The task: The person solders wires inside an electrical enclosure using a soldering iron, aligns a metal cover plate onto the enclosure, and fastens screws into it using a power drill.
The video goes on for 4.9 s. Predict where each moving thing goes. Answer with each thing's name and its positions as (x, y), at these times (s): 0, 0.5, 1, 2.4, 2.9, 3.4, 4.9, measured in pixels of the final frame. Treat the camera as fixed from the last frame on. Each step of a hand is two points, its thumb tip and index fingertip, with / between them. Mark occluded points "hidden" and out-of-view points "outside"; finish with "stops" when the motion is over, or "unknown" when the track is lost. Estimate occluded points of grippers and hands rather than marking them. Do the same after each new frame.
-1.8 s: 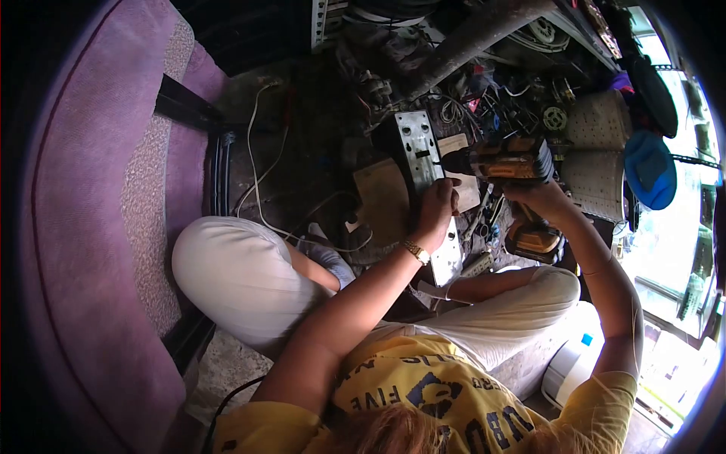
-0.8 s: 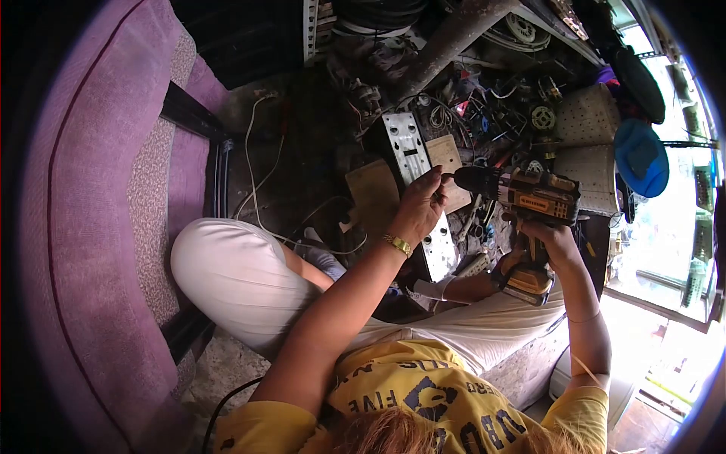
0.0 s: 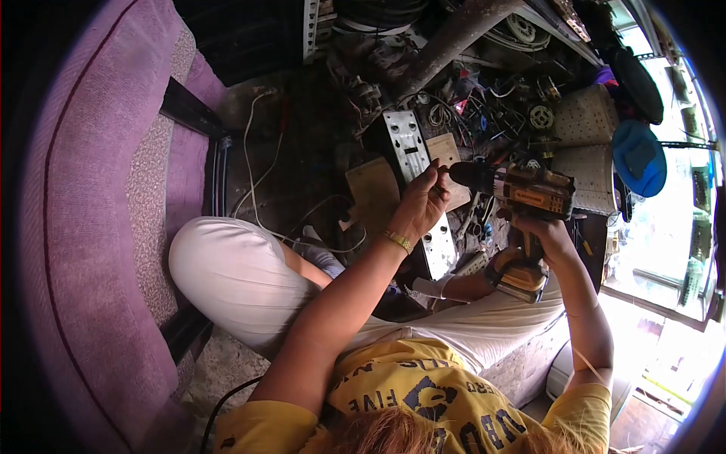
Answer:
yellow and black cordless drill: (528, 193) (502, 164) (496, 159) (475, 154) (516, 144) (518, 155) (545, 222)
metal enclosure with silver cover plate: (413, 177) (413, 177) (413, 177) (414, 193) (417, 190) (463, 154) (463, 154)
left hand: (432, 167)/(436, 162) (413, 162)/(419, 154) (409, 161)/(414, 157) (428, 176)/(431, 172) (423, 176)/(428, 178) (393, 128)/(398, 122) (471, 137)/(479, 136)
right hand: (518, 218)/(515, 200) (497, 194)/(489, 180) (494, 185)/(487, 174) (477, 186)/(470, 160) (510, 178)/(501, 162) (506, 180)/(500, 164) (526, 244)/(521, 219)

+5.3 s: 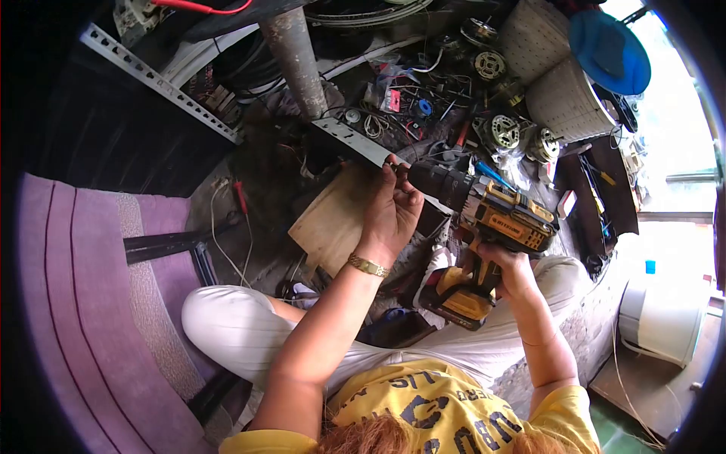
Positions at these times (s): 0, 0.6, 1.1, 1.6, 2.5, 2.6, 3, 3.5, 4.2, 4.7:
yellow and black cordless drill: (505, 218) (537, 211) (556, 206) (540, 226) (510, 211) (509, 209) (510, 211) (499, 204) stops
left hand: (381, 168)/(388, 158) (402, 163)/(410, 154) (421, 184)/(416, 182) (412, 219)/(411, 214) (421, 225)/(421, 220) (420, 226)/(420, 221) (420, 226)/(422, 218) stops
right hand: (481, 250)/(473, 230) (523, 236)/(509, 214) (539, 235)/(536, 215) (528, 258)/(523, 237) (507, 239)/(496, 225) (507, 238)/(495, 223) (508, 243)/(496, 226) (502, 235)/(487, 220) stops

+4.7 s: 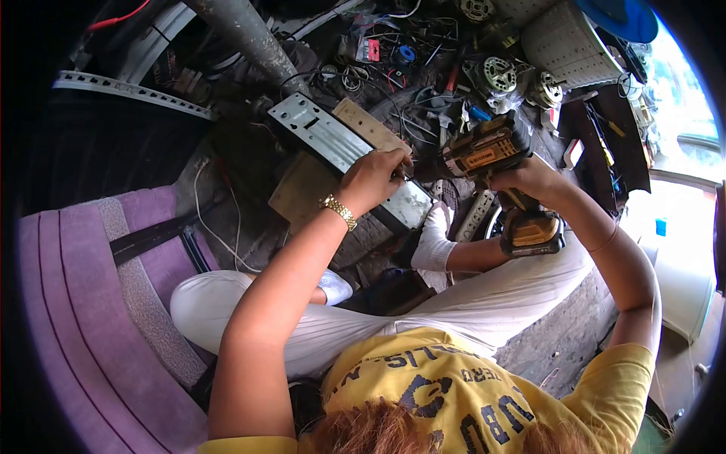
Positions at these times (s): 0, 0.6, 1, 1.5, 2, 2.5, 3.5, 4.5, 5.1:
yellow and black cordless drill: (487, 149) (478, 138) (469, 131) (472, 131) (465, 131) (476, 142) (505, 158) (510, 186) (521, 187)
left hand: (400, 181)/(405, 165) (403, 181)/(404, 167) (401, 179)/(402, 165) (402, 181)/(402, 166) (390, 168)/(397, 153) (383, 155)/(387, 148) (385, 121)/(396, 122) (399, 162)/(401, 156) (395, 176)/(397, 171)
right hand: (492, 185)/(476, 168) (483, 177)/(462, 154) (476, 174)/(458, 152) (479, 172)/(463, 157) (476, 172)/(462, 159) (484, 182)/(467, 164) (503, 191)/(488, 175) (505, 220)/(495, 202) (511, 222)/(505, 205)

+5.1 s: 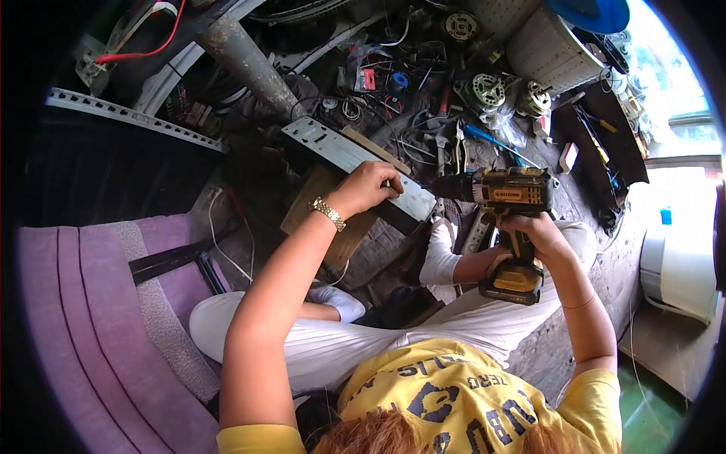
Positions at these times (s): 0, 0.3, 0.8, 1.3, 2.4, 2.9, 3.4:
yellow and black cordless drill: (510, 192) (509, 188) (473, 158) (463, 148) (475, 172) (463, 178) (452, 197)
metal enclosure with silver cover plate: (357, 169) (357, 169) (357, 169) (357, 169) (356, 175) (333, 228) (324, 212)
left hand: (396, 195)/(397, 190) (394, 197)/(395, 189) (394, 196)/(395, 178) (392, 196)/(397, 178) (396, 184)/(381, 154) (355, 247)/(358, 224) (360, 215)/(356, 202)
right hand: (504, 225)/(498, 211) (503, 220)/(495, 203) (480, 194)/(465, 179) (474, 185)/(455, 168) (486, 187)/(491, 167) (473, 185)/(476, 165) unknown

